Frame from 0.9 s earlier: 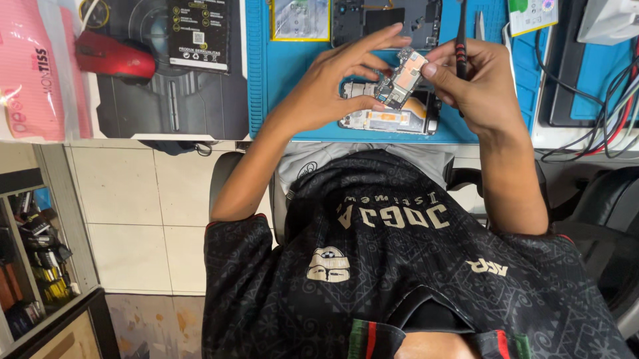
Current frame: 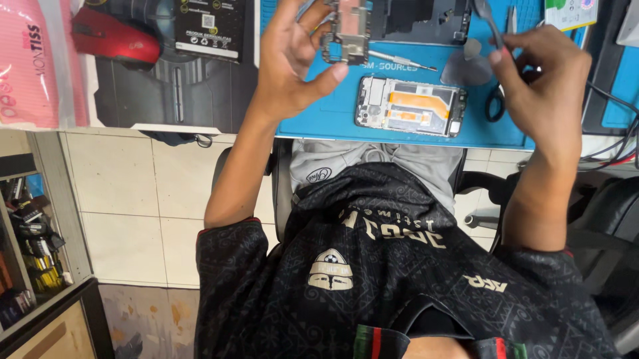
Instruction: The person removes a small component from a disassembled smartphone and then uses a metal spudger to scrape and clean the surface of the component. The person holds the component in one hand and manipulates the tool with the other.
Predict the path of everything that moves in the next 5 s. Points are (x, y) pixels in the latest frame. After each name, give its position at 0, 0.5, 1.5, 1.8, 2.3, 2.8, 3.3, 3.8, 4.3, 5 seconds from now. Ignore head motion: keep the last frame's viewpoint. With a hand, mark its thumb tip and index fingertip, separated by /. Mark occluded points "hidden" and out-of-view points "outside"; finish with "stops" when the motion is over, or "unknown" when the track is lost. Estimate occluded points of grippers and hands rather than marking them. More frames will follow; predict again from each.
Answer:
phone circuit board with copper shielding: (348, 30) (401, 117) (403, 123) stops
black and red handled cleaning tool: (498, 42) (493, 5) (479, 9) outside outside outside outside hidden hidden outside
tiny phone component: hidden hidden (451, 28) outside outside outside outside outside outside outside
left hand: (351, 70)/outside (405, 146)/(415, 94) outside outside outside outside outside outside outside outside
right hand: (497, 54)/(502, 44) (467, 28)/(478, 10) (461, 30)/(466, 19) outside outside outside outside outside outside outside

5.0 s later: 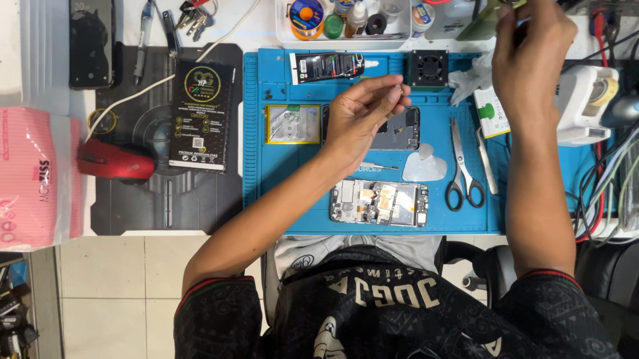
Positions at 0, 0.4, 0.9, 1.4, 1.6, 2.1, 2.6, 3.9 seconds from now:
black and red handled cleaning tool: (521, 28) (531, 27) (508, 98) (438, 138) (438, 130) (436, 127) (437, 127) (437, 141)
tiny phone component: (402, 88) (400, 90) (401, 99) (412, 111) (406, 110) stops
left hand: (393, 96)/(399, 80) (392, 97)/(398, 85) (399, 105)/(402, 96) (403, 117)/(404, 105) (403, 118)/(405, 107) (397, 114)/(398, 100) stops
right hand: (509, 16)/(512, 15) (523, 19)/(527, 17) (507, 108)/(516, 89) (429, 135)/(443, 117) (429, 127)/(445, 112) (427, 125)/(441, 111) (427, 127)/(439, 115) (424, 130)/(438, 119)

